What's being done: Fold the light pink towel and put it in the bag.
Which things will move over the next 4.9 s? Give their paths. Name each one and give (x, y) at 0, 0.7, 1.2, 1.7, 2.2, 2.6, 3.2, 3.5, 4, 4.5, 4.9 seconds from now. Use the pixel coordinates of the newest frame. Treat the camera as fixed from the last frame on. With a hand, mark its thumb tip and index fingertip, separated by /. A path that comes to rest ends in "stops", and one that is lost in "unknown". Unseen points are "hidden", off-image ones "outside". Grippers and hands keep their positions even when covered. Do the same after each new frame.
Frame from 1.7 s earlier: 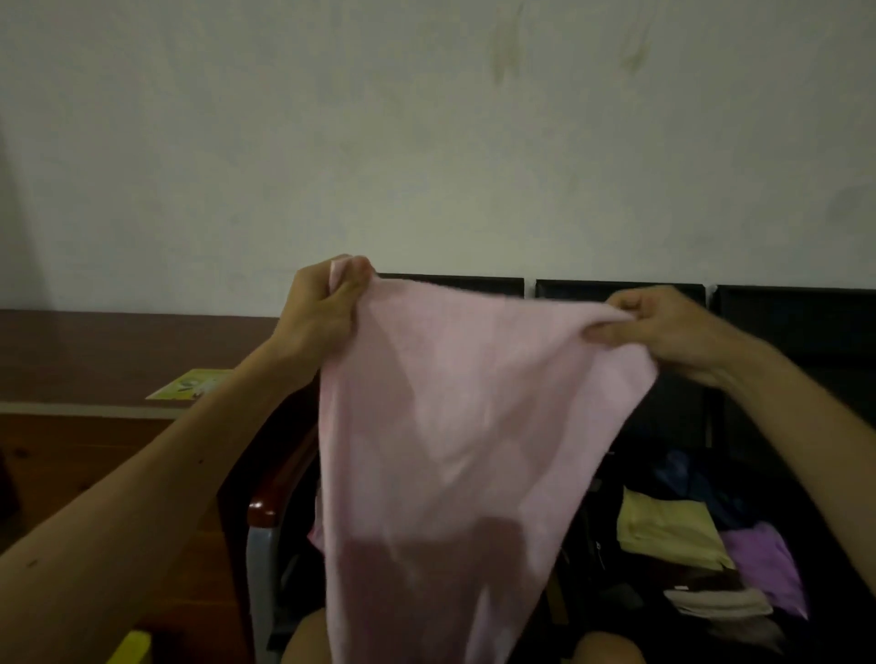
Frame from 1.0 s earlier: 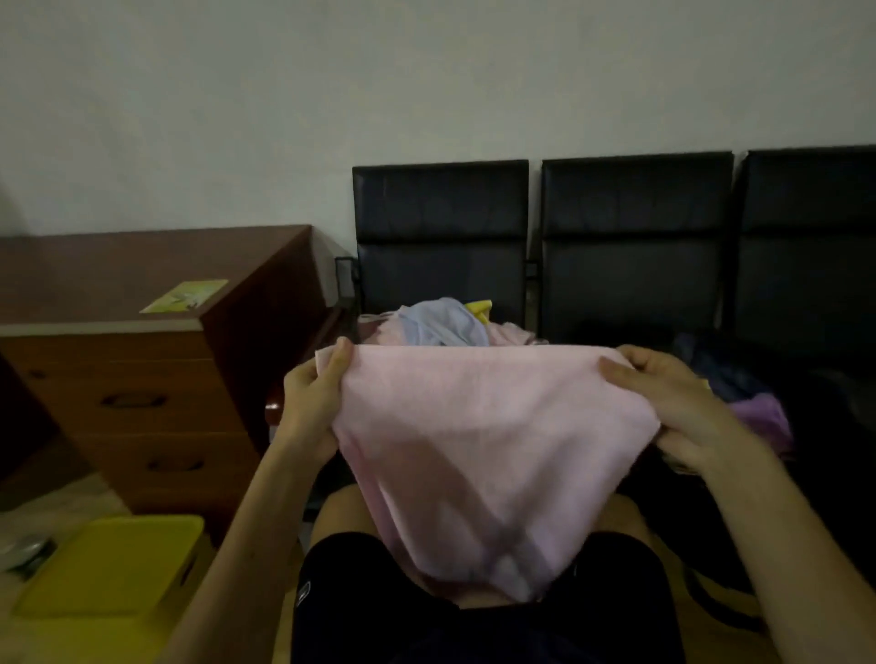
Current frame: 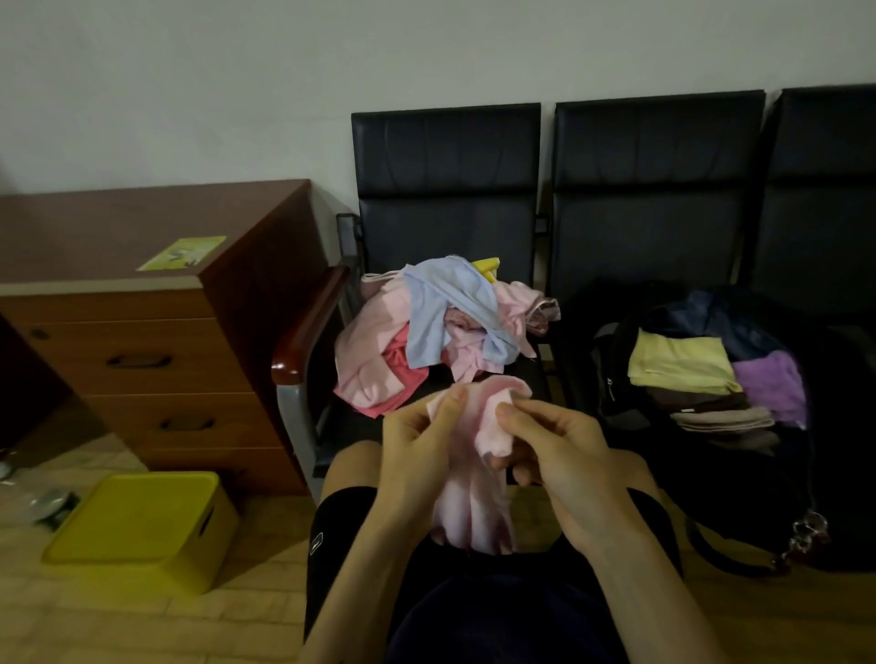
light pink towel: (474, 459) (486, 481) (495, 376) (526, 326) (523, 325) (546, 332) (519, 387) (491, 396) (481, 400) (461, 377) (517, 385)
left hand: (457, 386)/(481, 412) (487, 394)/(504, 371) (493, 231)/(516, 247) (420, 184)/(429, 190) (421, 190)/(472, 203) (528, 381)/(539, 397) (473, 326)/(509, 339) (460, 267)/(490, 273) (408, 242)/(428, 249) (377, 216)/(396, 233) (419, 269)/(469, 300)
right hand: (499, 408)/(487, 409) (531, 364)/(475, 389) (517, 317)/(504, 291) (539, 160)/(547, 167) (561, 125)/(552, 162) (549, 122)/(544, 157) (586, 226)/(587, 257) (597, 266)/(543, 291) (500, 391)/(489, 393) (513, 393)/(485, 375) (538, 180)/(503, 191)

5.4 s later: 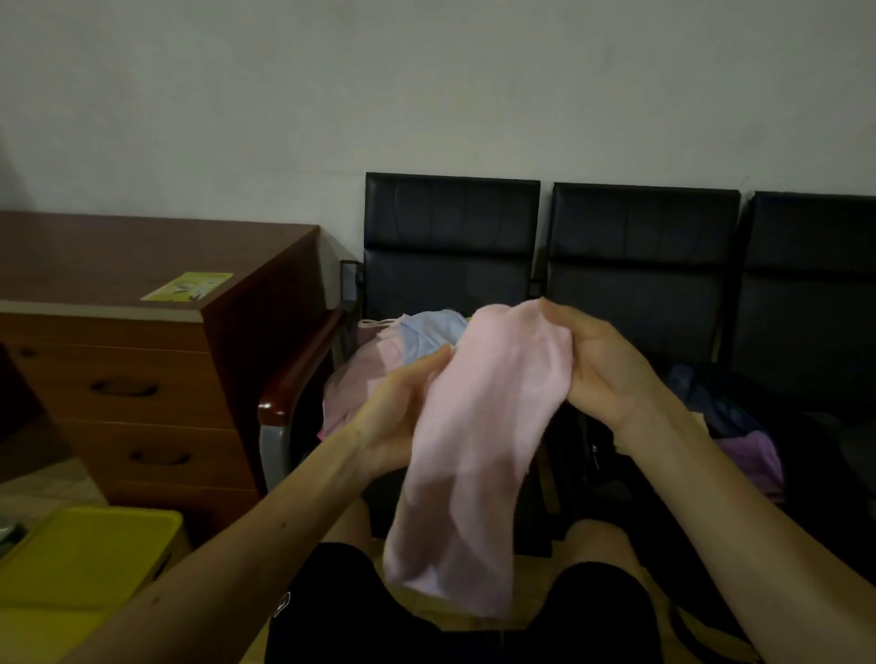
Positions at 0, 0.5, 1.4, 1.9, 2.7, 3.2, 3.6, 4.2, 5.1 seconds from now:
light pink towel: (476, 452) (483, 478) (458, 427) (457, 430) (458, 422) (459, 432) (502, 445) (504, 480) (472, 383)
left hand: (458, 356)/(488, 354) (438, 359)/(437, 323) (417, 342)/(424, 308) (418, 331)/(423, 320) (427, 339)/(422, 336) (427, 269)/(429, 275) (404, 311)/(424, 318) (455, 393)/(465, 390) (435, 330)/(421, 294)
right hand: (530, 301)/(518, 314) (505, 355)/(508, 350) (499, 343)/(497, 318) (505, 328)/(513, 319) (530, 338)/(532, 353) (494, 421)/(486, 390) (514, 366)/(498, 353) (533, 364)/(522, 377) (515, 358)/(529, 291)

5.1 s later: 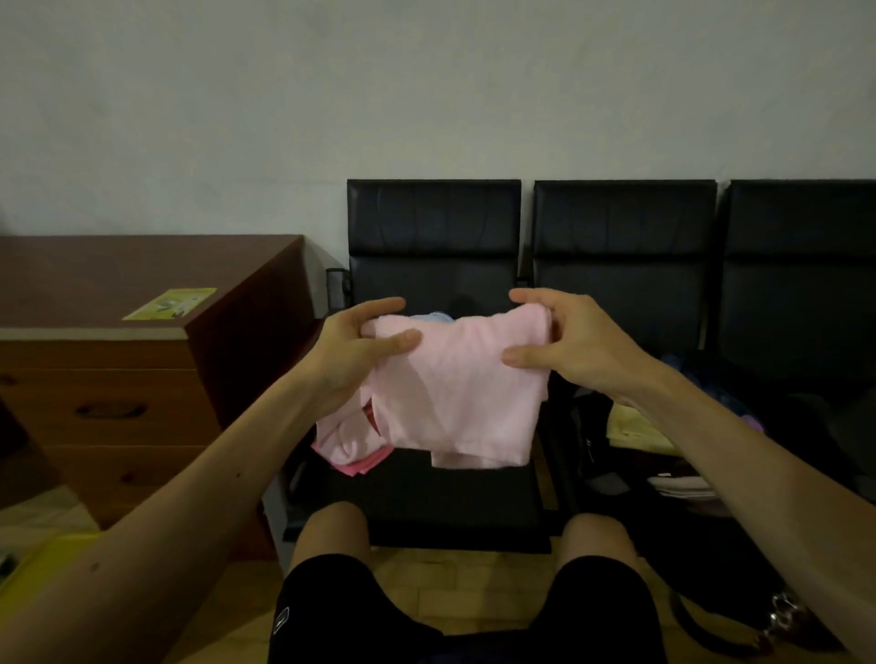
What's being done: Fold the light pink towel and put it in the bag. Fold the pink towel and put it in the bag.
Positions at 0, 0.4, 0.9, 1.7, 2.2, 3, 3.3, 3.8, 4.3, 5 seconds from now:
light pink towel: (458, 386) (468, 405) (486, 384) (605, 458) (671, 425) (726, 403) (737, 428) (741, 453) (742, 441) (742, 441)
pink towel: hidden hidden hidden (477, 403) (477, 403) (477, 403) (477, 403) (477, 403) (477, 403) (454, 418)
left hand: (419, 335)/(404, 299) (423, 341)/(416, 319) (458, 308)/(450, 305) (585, 416)/(594, 432) (676, 408)/(685, 416) (735, 386)/(732, 407) (726, 409)/(716, 415) (718, 440)/(706, 443) (583, 343)/(587, 339) (450, 430)/(440, 426)
right hand: (500, 359)/(510, 291) (520, 354)/(524, 340) (510, 405)/(514, 370) (630, 426)/(623, 421) (763, 435)/(814, 427) (763, 387)/(765, 420) (756, 403)/(769, 409) (766, 434)/(790, 429) (629, 347)/(632, 353) (458, 438)/(459, 435)

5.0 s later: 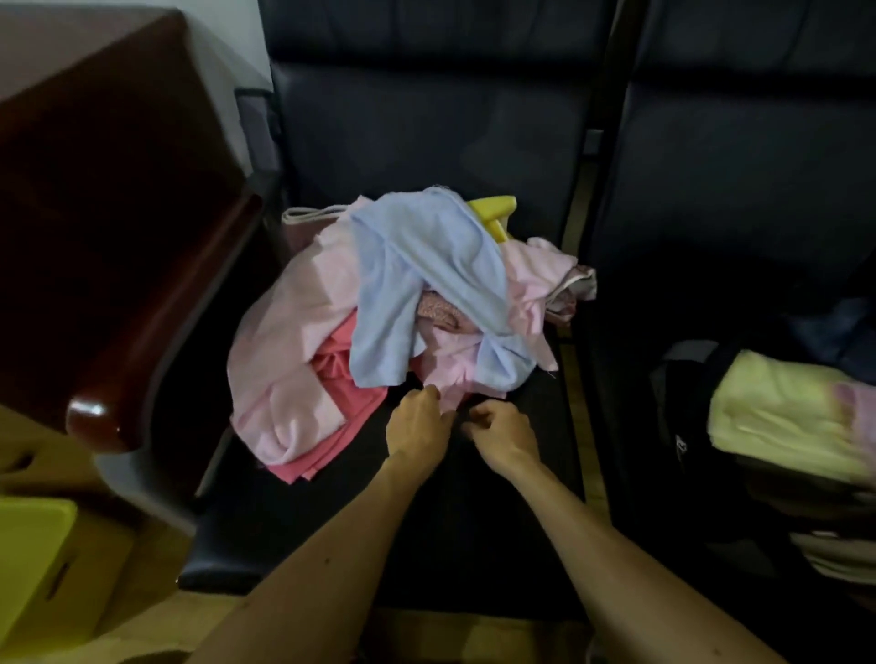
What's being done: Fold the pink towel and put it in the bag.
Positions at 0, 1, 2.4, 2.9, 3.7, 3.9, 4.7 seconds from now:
pink towel: (458, 359) (456, 322) (814, 469) (781, 574) (506, 567) (536, 602) outside
left hand: (451, 407)/(436, 396) (449, 194)/(437, 205) unknown
right hand: (464, 425)/(466, 414) (461, 241)/(461, 250) unknown

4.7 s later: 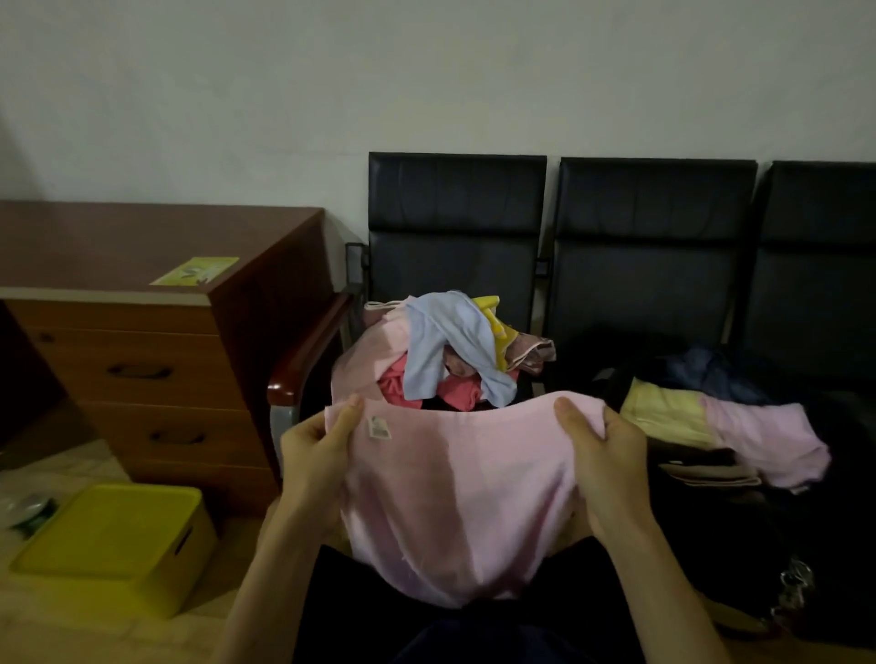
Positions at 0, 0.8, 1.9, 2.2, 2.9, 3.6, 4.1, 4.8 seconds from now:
pink towel: (463, 493) (466, 515) (467, 401) (471, 409) (478, 412) (455, 425) (496, 435) (499, 429)
left hand: (361, 397)/(373, 428) (462, 411)/(484, 444) (424, 290)/(428, 283) (400, 287)/(412, 285) (429, 272)/(446, 273) (386, 261)/(396, 262) (402, 358)/(418, 368) (449, 411)/(494, 447)
right hand: (560, 401)/(556, 407) (475, 419)/(460, 440) (514, 282)/(524, 275) (525, 274)/(516, 267) (558, 288)/(542, 274) (482, 457)/(482, 432) (511, 353)/(488, 335) (547, 314)/(533, 308)

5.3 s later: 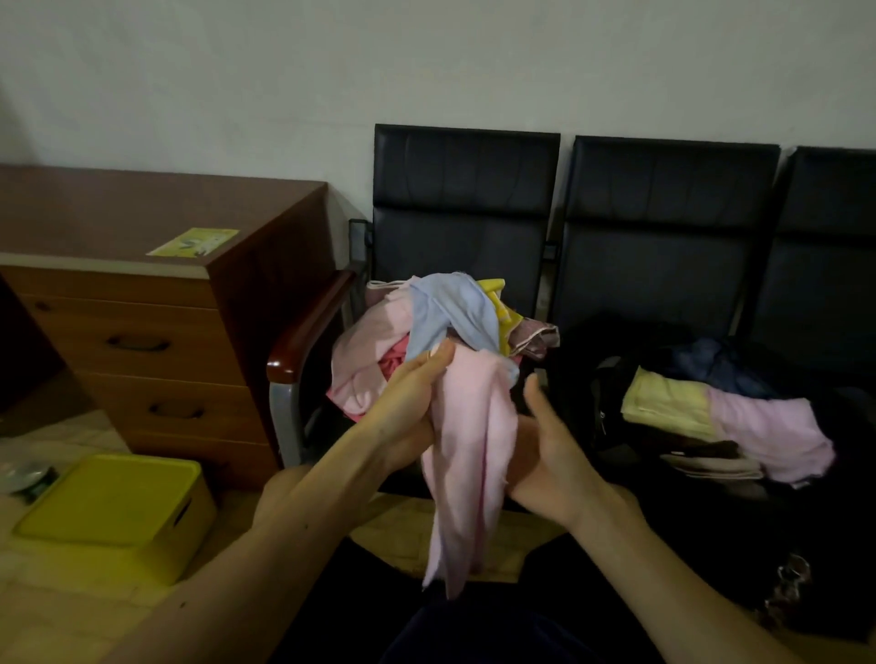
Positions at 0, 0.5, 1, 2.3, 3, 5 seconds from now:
pink towel: (469, 452) (459, 425) (462, 421) (479, 410) (479, 419) (484, 433)
left hand: (453, 343)/(472, 349) (401, 316)/(416, 324) (439, 322)/(430, 289) (416, 337)/(407, 327) (425, 348)/(413, 351) (398, 362)/(465, 384)
right hand: (512, 368)/(459, 393) (548, 347)/(556, 328) (537, 334)/(541, 301) (540, 325)/(539, 287) (550, 340)/(546, 334) (528, 355)/(515, 325)

